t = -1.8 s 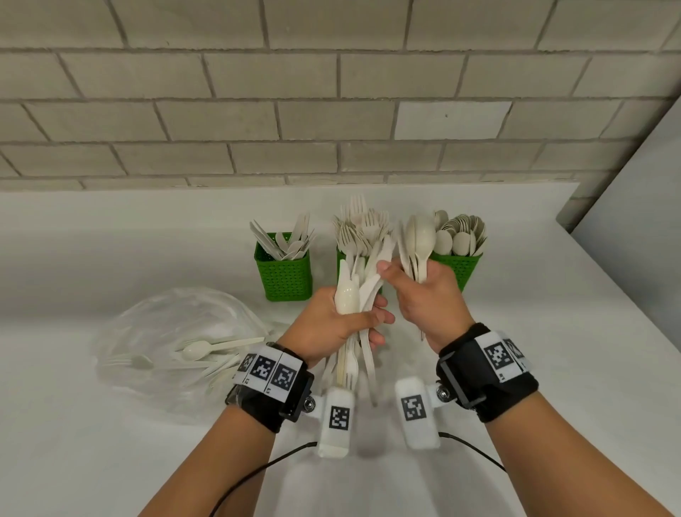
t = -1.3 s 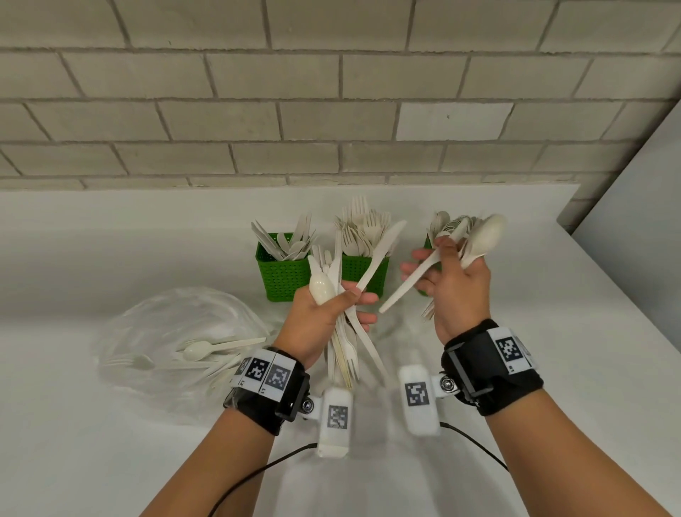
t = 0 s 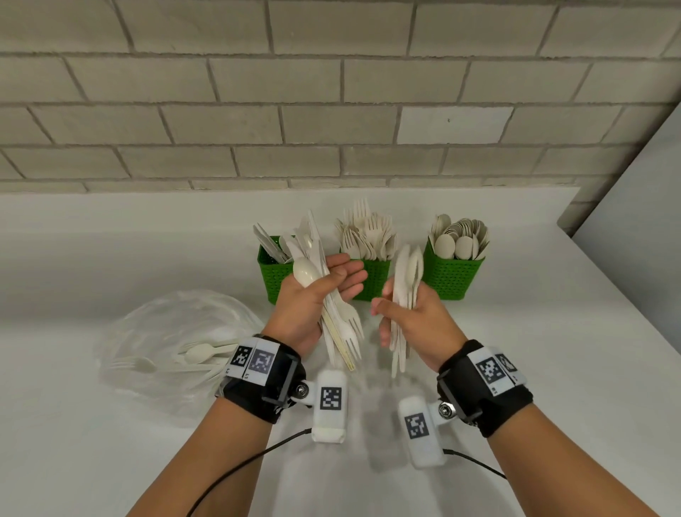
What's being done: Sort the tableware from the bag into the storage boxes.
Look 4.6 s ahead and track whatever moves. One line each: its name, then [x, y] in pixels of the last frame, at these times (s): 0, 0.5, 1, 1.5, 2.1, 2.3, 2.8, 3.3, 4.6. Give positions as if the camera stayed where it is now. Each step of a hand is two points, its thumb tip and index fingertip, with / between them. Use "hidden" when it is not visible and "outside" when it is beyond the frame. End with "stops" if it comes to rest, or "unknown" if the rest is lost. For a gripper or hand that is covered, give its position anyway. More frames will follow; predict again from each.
bunch of white plastic cutlery: [325, 296] [311, 294] [333, 305] [308, 286] [323, 293] [321, 299] [305, 282] [327, 299] [302, 278]
small bunch of white plastic cutlery: [404, 304] [419, 290] [443, 265] [386, 304] [373, 292] [366, 295] [388, 309] [433, 269] [416, 284]
left hand: [344, 270]/[349, 257] [329, 265]/[330, 258] [362, 286]/[366, 292] [320, 241]/[314, 260] [349, 249]/[337, 270] [338, 254]/[341, 265] [294, 225]/[303, 250] [347, 274]/[354, 274] [303, 248]/[308, 239]
right hand: [374, 298]/[383, 296] [393, 274]/[386, 287] [432, 225]/[425, 265] [349, 332]/[368, 328] [335, 323]/[346, 310] [343, 311]/[347, 313] [351, 318]/[358, 317] [395, 255]/[395, 248] [380, 292]/[375, 289]

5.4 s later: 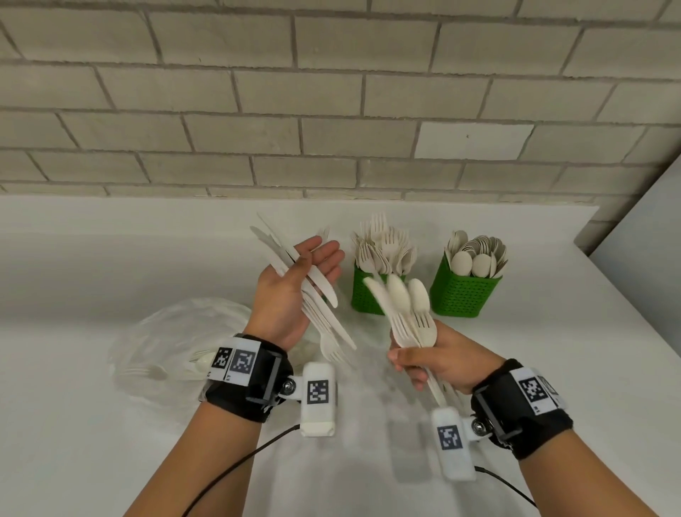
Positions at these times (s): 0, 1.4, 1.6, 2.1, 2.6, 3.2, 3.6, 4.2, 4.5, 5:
bunch of white plastic cutlery: [309, 290] [324, 299] [312, 296] [323, 296] [326, 299] [347, 290] [360, 324] [352, 306] [323, 296] [373, 304]
small bunch of white plastic cutlery: [413, 330] [427, 287] [446, 282] [448, 274] [492, 250] [386, 294] [403, 286] [387, 300] [396, 291] hidden
left hand: [309, 253]/[322, 242] [333, 266]/[347, 261] [314, 257]/[329, 252] [331, 252]/[351, 245] [337, 265]/[357, 261] [353, 245]/[370, 236] [364, 287]/[371, 254] [350, 265]/[360, 249] [333, 263]/[341, 247] [402, 309]/[384, 274]
right hand: [387, 354]/[397, 355] [392, 293]/[394, 292] [409, 286]/[410, 286] [409, 266]/[408, 267] [464, 218]/[465, 222] [354, 301]/[361, 318] [373, 286]/[370, 288] [355, 327]/[355, 314] [367, 313]/[371, 290] [347, 315]/[342, 303]

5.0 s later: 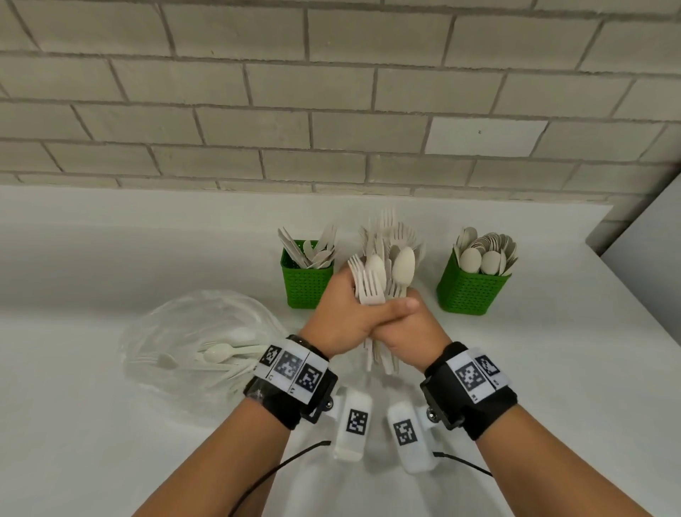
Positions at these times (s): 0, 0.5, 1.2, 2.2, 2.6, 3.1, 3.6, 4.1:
bunch of white plastic cutlery: [381, 298] [376, 318] [338, 312] [339, 308] [345, 314] [344, 308] [348, 300] [359, 297]
white plastic spoon: hidden hidden hidden [413, 271] [369, 287] [549, 200] [497, 228] hidden
left hand: [411, 304]/[393, 269] [392, 338]/[385, 302] [361, 312]/[366, 304] [364, 308]/[375, 296] [377, 317]/[384, 306] [372, 302]/[381, 294] [376, 294]/[389, 284] [390, 294]/[403, 282]
right hand: [355, 309]/[350, 296] [357, 349]/[347, 330] [371, 307]/[380, 317] [409, 251]/[396, 257] [374, 278]/[380, 280] [558, 177]/[553, 170] [502, 225]/[505, 189] [427, 232]/[420, 235]

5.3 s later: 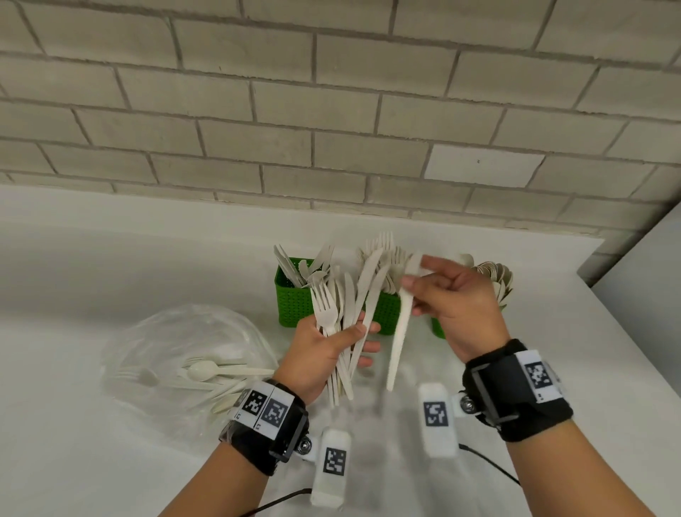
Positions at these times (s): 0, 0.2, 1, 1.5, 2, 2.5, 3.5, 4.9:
bunch of white plastic cutlery: [340, 328] [339, 330] [282, 332] [290, 328] [308, 328] [302, 323] [304, 323] [295, 329]
few white plastic knives: [402, 320] [385, 318] [328, 229] hidden hidden hidden hidden hidden
white plastic fork: hidden hidden hidden hidden [335, 319] [373, 279] hidden hidden
left hand: [363, 327]/[367, 312] [367, 327]/[370, 316] [305, 321]/[312, 311] [314, 314]/[322, 298] [333, 313]/[342, 302] [321, 311]/[328, 306] [326, 309]/[333, 305] [320, 321]/[330, 311]
right hand: [406, 282]/[414, 265] [388, 285]/[395, 301] [334, 211]/[332, 215] [296, 275]/[301, 293] [338, 282]/[348, 288] [393, 246]/[396, 237] [388, 272]/[403, 233] [336, 269]/[330, 277]

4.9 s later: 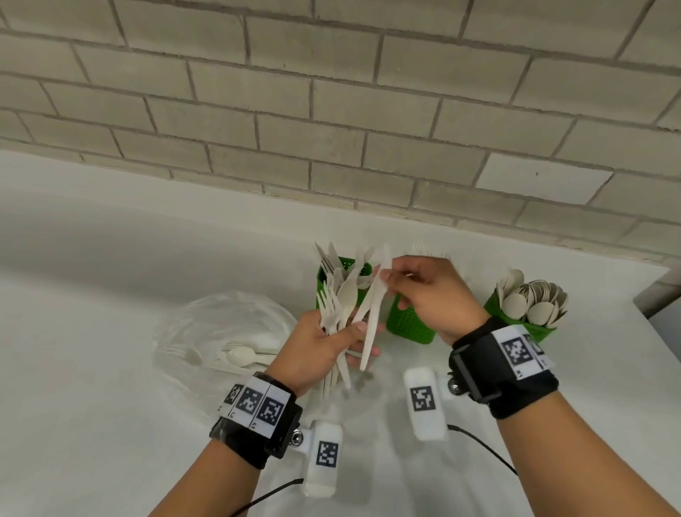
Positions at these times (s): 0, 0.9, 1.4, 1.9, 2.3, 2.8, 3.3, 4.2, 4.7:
bunch of white plastic cutlery: [337, 327] [310, 312] [347, 320] [407, 328] [422, 335] [360, 332] [314, 323] [320, 312] [287, 319]
white plastic spoon: [345, 307] [323, 285] [440, 284] [554, 293] hidden hidden hidden hidden hidden
bunch of white plastic knives: hidden hidden hidden hidden hidden [383, 300] [386, 272] [346, 302] [350, 361]
left hand: [363, 322]/[373, 314] [343, 301]/[353, 296] [377, 310]/[391, 317] [438, 321]/[452, 325] [455, 325]/[466, 330] [401, 324]/[410, 337] [340, 295]/[362, 298] [342, 291]/[355, 289] [308, 289]/[326, 300]
right hand: [384, 272]/[377, 279] [335, 264]/[330, 251] [491, 266]/[483, 243] [574, 281]/[556, 262] [474, 268]/[471, 262] [383, 286]/[383, 300] [394, 254]/[383, 254] [362, 267]/[342, 270] [363, 376]/[359, 364]

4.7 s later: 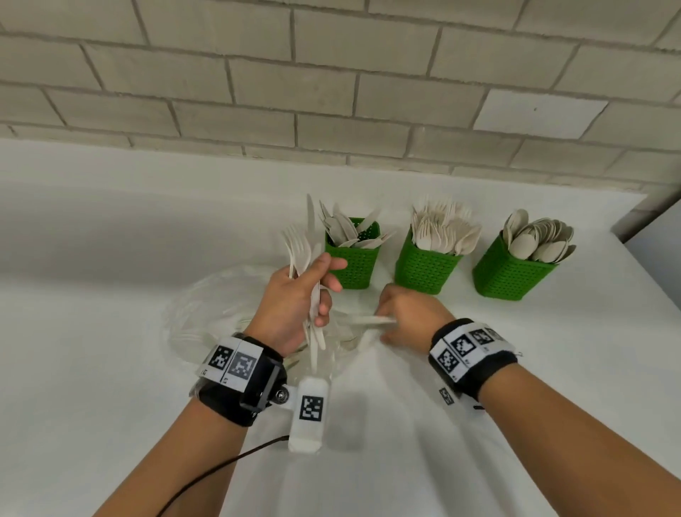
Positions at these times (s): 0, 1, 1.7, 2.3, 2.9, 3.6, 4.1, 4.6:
bunch of white plastic cutlery: [308, 288] [342, 278] [331, 276] [297, 234] [296, 232] [314, 254] hidden hidden
bunch of white plastic knives: [367, 321] [407, 250] [400, 226] [390, 171] [384, 163] hidden hidden hidden
white plastic fork: hidden hidden hidden hidden hidden hidden [393, 242] [471, 205]
white plastic fork: hidden hidden hidden hidden hidden hidden [337, 272] [425, 181]
left hand: [326, 254]/[344, 264] [357, 244]/[388, 257] [346, 242]/[372, 259] [308, 199]/[336, 219] [307, 202]/[335, 219] [298, 202]/[350, 248] [343, 239]/[365, 247] [408, 161]/[417, 151]
right hand: [382, 333]/[376, 323] [366, 261]/[365, 260] [388, 197]/[376, 226] [343, 166]/[370, 180] [346, 151]/[359, 171] [318, 214]/[324, 223] [432, 203]/[448, 156] [491, 192]/[493, 164]

